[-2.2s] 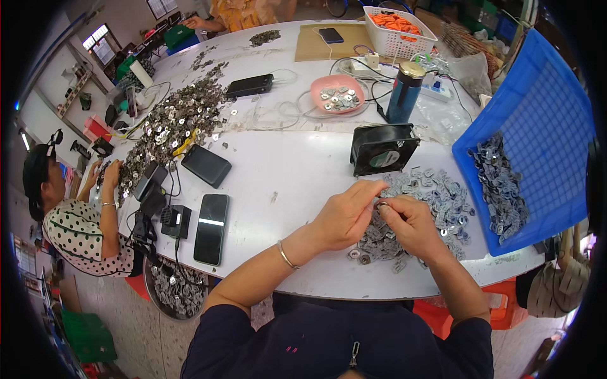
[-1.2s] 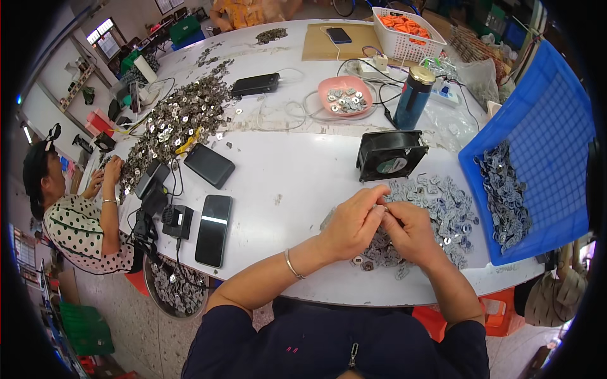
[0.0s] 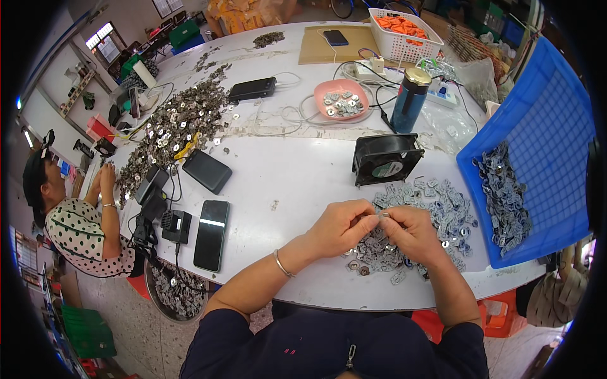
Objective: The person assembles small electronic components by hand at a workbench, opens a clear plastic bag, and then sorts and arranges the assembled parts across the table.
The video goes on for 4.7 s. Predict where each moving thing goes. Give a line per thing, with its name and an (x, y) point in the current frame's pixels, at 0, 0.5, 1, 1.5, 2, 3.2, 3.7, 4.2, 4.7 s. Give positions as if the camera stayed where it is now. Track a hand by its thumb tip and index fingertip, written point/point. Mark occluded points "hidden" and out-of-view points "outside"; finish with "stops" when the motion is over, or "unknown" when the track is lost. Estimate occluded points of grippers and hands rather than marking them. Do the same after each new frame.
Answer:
small grey metal component: (382, 215) (379, 219) (380, 220) (381, 223) (378, 226) (372, 230) (393, 207) (398, 192) (375, 187)
left hand: (374, 219)/(367, 224) (376, 227)/(370, 233) (377, 224)/(369, 235) (377, 224)/(363, 235) (371, 228)/(365, 229) (367, 229)/(360, 232) (347, 192)/(350, 203) (345, 190)/(355, 190) (360, 194)/(371, 177)
right hand: (382, 221)/(380, 224) (380, 224)/(380, 236) (381, 223)/(378, 234) (381, 221)/(376, 231) (380, 223)/(371, 230) (374, 227)/(368, 238) (393, 211)/(384, 214) (395, 196)/(393, 210) (379, 190)/(381, 202)

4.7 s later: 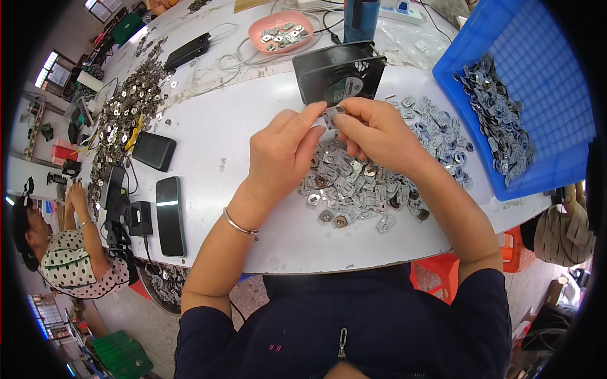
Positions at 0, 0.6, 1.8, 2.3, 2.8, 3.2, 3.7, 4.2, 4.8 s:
small grey metal component: (332, 117) (318, 116) (314, 105) (320, 110) (352, 144) (335, 145) (328, 156) (336, 138) (321, 130)
left hand: (315, 129)/(323, 104) (302, 123)/(309, 105) (304, 120)/(300, 107) (310, 124)/(306, 113) (325, 158)/(348, 137) (319, 162)/(341, 120) (321, 169)/(342, 122) (314, 151)/(320, 128) (307, 138)/(310, 121)
right hand: (337, 118)/(345, 134) (324, 118)/(333, 134) (317, 109)/(326, 126) (323, 113)/(333, 131) (362, 151)/(359, 152) (341, 148)/(333, 164) (333, 160)/(333, 179) (337, 138)/(347, 165) (325, 128)/(337, 152)

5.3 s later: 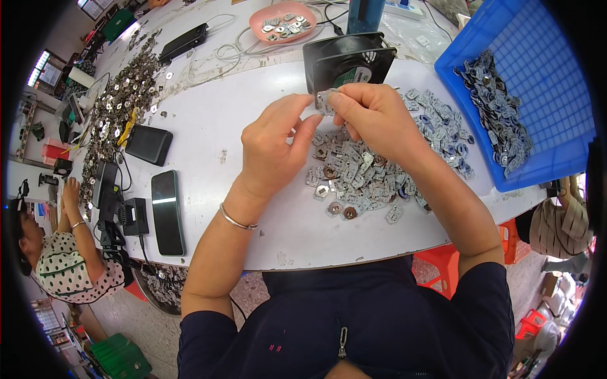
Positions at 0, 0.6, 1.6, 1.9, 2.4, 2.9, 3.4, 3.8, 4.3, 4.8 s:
small grey metal component: (325, 101) (353, 140) hidden hidden hidden hidden hidden hidden hidden hidden
pile of grey metal components: (389, 161) (389, 161) (396, 158) (398, 165) (402, 170) (398, 170) (394, 159) stops
left hand: (313, 117)/(309, 101) (333, 152)/(332, 147) (371, 171)/(357, 120) (376, 165)/(363, 120) (388, 154)/(379, 119) (383, 144)/(378, 115) (373, 140)/(363, 117) (366, 132)/(354, 107) (370, 131)/(358, 100) (391, 134)/(395, 118)
right hand: (331, 99)/(340, 123) (369, 149)/(370, 153) (445, 130)/(442, 123) (395, 105)/(394, 105) (396, 115)/(392, 115) (388, 105)/(389, 106) (385, 102)/(390, 107) (374, 99)/(379, 104) (372, 90)/(377, 95) (478, 157)/(477, 156)

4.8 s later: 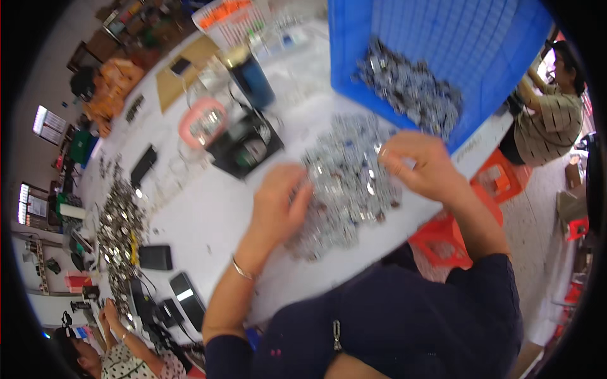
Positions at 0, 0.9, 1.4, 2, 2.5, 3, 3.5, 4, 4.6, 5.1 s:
clear plastic bag with white label: (302, 78) (305, 66) outside (158, 205) (167, 273) (177, 309) (217, 328) (90, 228) (242, 224) (335, 285)
left hand: (309, 184)/(307, 169) (306, 75)/(306, 76) outside (73, 229)/(84, 232) (111, 263)/(123, 265) (183, 343)/(172, 336) (202, 332)/(191, 341) (71, 258)/(73, 240) (209, 246)/(225, 233) (213, 266)/(227, 265)
right hand: (386, 162)/(386, 160) (457, 199)/(452, 198) (449, 187)/(441, 189) (305, 138)/(287, 140) (170, 210)/(168, 167) (221, 218)/(234, 212) (279, 244)/(268, 235) (256, 220)/(249, 212) (247, 239)/(245, 247) (281, 273)/(260, 251)

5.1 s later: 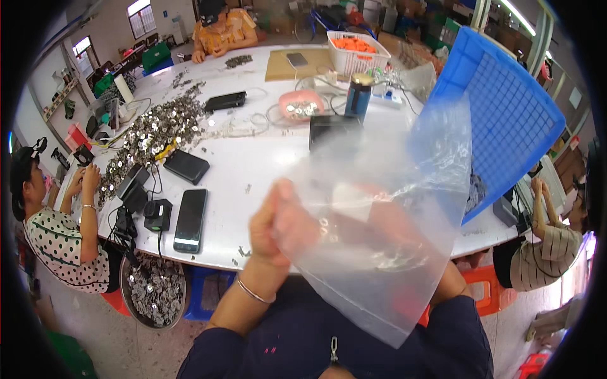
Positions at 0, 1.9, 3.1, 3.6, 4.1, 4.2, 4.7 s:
clear plastic bag with white label: (379, 218) (283, 172) (240, 96) (276, 67) (262, 179) (257, 149) (284, 191)
left hand: (265, 187)/(281, 190) (296, 181)/(288, 156) outside (213, 106)/(219, 93) (254, 133)/(267, 116) (214, 115)/(241, 98) (252, 144)/(265, 119)
right hand: (323, 216)/(313, 195) (321, 180)/(310, 183) (294, 130)/(285, 134) (313, 123)/(297, 133) (292, 153)/(282, 161) (295, 170)/(287, 173) (290, 165)/(282, 158)

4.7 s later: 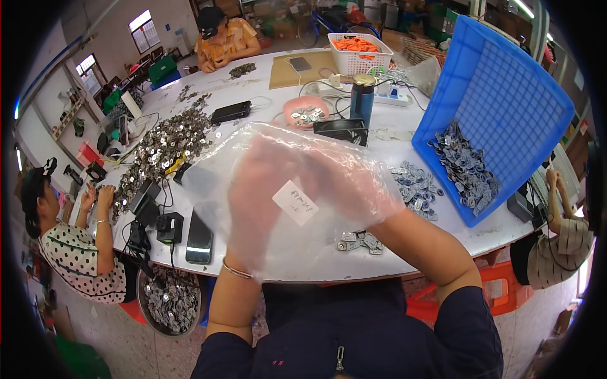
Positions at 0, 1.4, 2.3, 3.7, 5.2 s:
small grey metal component: hidden (302, 205) (307, 236) (335, 256) hidden
clear plastic bag with white label: (289, 199) (348, 136) (360, 170) (372, 229) (369, 197)
left hand: (254, 152)/(268, 126) (302, 177)/(321, 176) (302, 181)/(298, 152) (313, 211)/(305, 206) (306, 198)/(320, 195)
right hand: (294, 171)/(288, 164) (382, 144)/(377, 142) (409, 193)/(407, 162) (426, 245)/(410, 190) (389, 187)/(379, 173)

